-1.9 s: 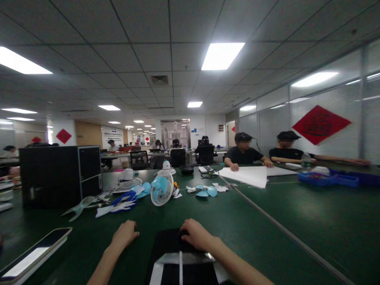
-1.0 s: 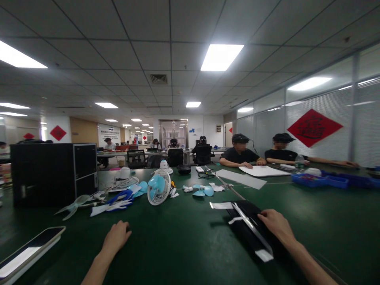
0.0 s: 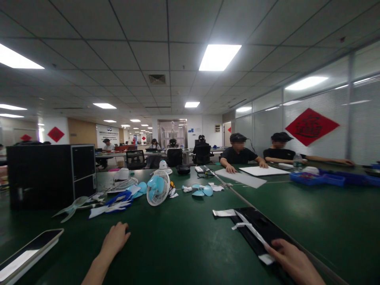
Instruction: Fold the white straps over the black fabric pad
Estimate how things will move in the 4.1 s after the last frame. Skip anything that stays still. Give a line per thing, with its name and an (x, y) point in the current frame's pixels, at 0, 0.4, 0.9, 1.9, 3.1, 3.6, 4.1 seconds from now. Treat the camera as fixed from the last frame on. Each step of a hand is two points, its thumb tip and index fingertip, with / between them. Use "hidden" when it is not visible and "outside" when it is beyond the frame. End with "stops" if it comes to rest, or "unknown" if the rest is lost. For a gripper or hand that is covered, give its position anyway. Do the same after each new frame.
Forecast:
black rectangular pad: (258, 234) (258, 234) (258, 234) (258, 234) (230, 222) (187, 243) (180, 244)
silvery strip with white straps: (248, 224) (249, 224) (232, 195) (232, 194) (216, 196) stops
left hand: (129, 234)/(128, 230) (129, 234)/(129, 230) (129, 234)/(128, 229) (129, 234)/(128, 229) (129, 233)/(128, 230) (142, 226)/(142, 222) (165, 240)/(162, 225)
right hand: (267, 243)/(269, 246) (268, 243)/(264, 243) (246, 209)/(244, 211) (243, 209)/(245, 208) (235, 208)/(233, 207) (187, 228)/(184, 223) (202, 236)/(199, 220)

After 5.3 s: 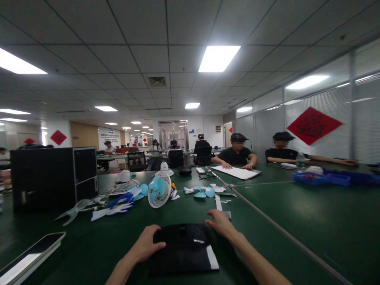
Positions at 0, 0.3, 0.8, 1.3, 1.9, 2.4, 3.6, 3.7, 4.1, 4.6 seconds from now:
silvery strip with white straps: (218, 200) (217, 200) (225, 201) (213, 182) (178, 212) (174, 224) (186, 249) (185, 249) (186, 248) (182, 248)
left hand: (164, 244)/(161, 229) (164, 244)/(162, 229) (166, 245)/(163, 229) (165, 244)/(162, 228) (152, 212)/(157, 210) (160, 223)/(160, 230) (166, 254)/(161, 258) (166, 254)/(161, 258) (166, 255)/(171, 250) (166, 257)/(184, 255)
right hand: (207, 221)/(207, 215) (217, 212)/(220, 207) (231, 208)/(229, 209) (228, 196)/(224, 194) (201, 218)/(200, 221) (202, 226)/(199, 226) (210, 247)/(207, 244) (210, 247)/(207, 243) (210, 249)/(208, 244) (204, 247)/(201, 245)

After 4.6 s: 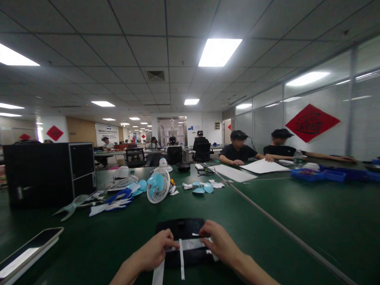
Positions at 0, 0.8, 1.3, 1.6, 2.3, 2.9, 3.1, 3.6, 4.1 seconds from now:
left hand: (165, 250)/(183, 249) (167, 250)/(181, 251) (172, 249)/(181, 252) (171, 248)/(181, 251) (172, 248)/(179, 252) (170, 247)/(178, 251) (172, 248)/(177, 253) (168, 249)/(172, 254) (162, 251)/(168, 254)
right hand: (202, 241)/(199, 239) (186, 269)/(184, 273) (185, 279)/(185, 280) (185, 272)/(183, 274) (179, 266)/(175, 252) (178, 274)/(176, 257) (176, 263)/(174, 246) (202, 261)/(194, 251) (208, 259)/(199, 251)

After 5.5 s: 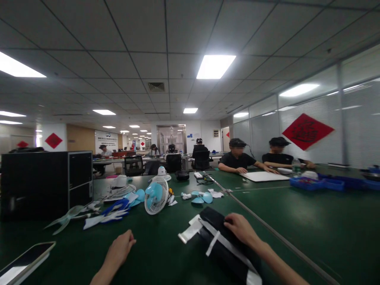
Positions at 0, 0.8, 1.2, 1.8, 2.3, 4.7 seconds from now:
black rectangular pad: (226, 241) (264, 246) (267, 248) (267, 248) (267, 248) (278, 245)
silvery strip with white straps: (217, 235) (253, 236) (255, 237) (256, 238) (247, 225) (220, 208)
right hand: (226, 222)/(224, 221) (269, 230)/(269, 236) (279, 250)/(286, 259) (284, 264)/(282, 260) (265, 236)/(260, 237) (288, 229)/(289, 234)

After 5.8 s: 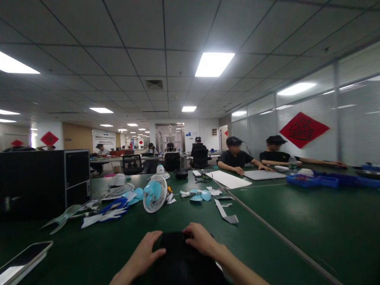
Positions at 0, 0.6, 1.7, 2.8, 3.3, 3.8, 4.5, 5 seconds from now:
black rectangular pad: (185, 260) (184, 261) (180, 252) stops
silvery strip with white straps: (219, 206) (219, 206) (221, 208) (180, 210) (174, 234) (175, 258) stops
left hand: (165, 249)/(164, 232) (167, 254)/(163, 231) (159, 250)/(155, 231) (145, 215)/(149, 214) (158, 232)/(156, 241) (159, 260)/(152, 265) (157, 261)/(159, 256) (159, 261)/(175, 260)
right hand: (188, 242)/(183, 234) (206, 245)/(205, 230) (228, 218)/(228, 217) (205, 220)/(204, 223) (201, 235)/(199, 236) (203, 249)/(200, 251) (203, 252)/(201, 249) (183, 274)/(175, 268)

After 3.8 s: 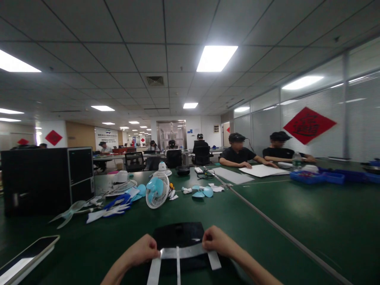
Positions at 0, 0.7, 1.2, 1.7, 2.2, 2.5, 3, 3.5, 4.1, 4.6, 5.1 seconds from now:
left hand: (162, 255)/(155, 259) (160, 256)/(162, 251) (162, 256)/(178, 255) (163, 254)/(177, 255) (163, 255)/(178, 256) (162, 255)/(176, 256) (162, 254)/(174, 255) (162, 255)/(172, 256) (165, 255)/(171, 254) (164, 256)/(170, 256) (153, 236)/(155, 237)
right hand: (205, 245)/(203, 246) (206, 248)/(203, 244) (186, 269)/(178, 262) outside/(176, 281) (181, 284)/(173, 262) (186, 274)/(175, 257) (195, 247)/(198, 256) (201, 245)/(206, 255) (202, 244)/(206, 257) (202, 242)/(208, 255) (195, 236)/(193, 238)

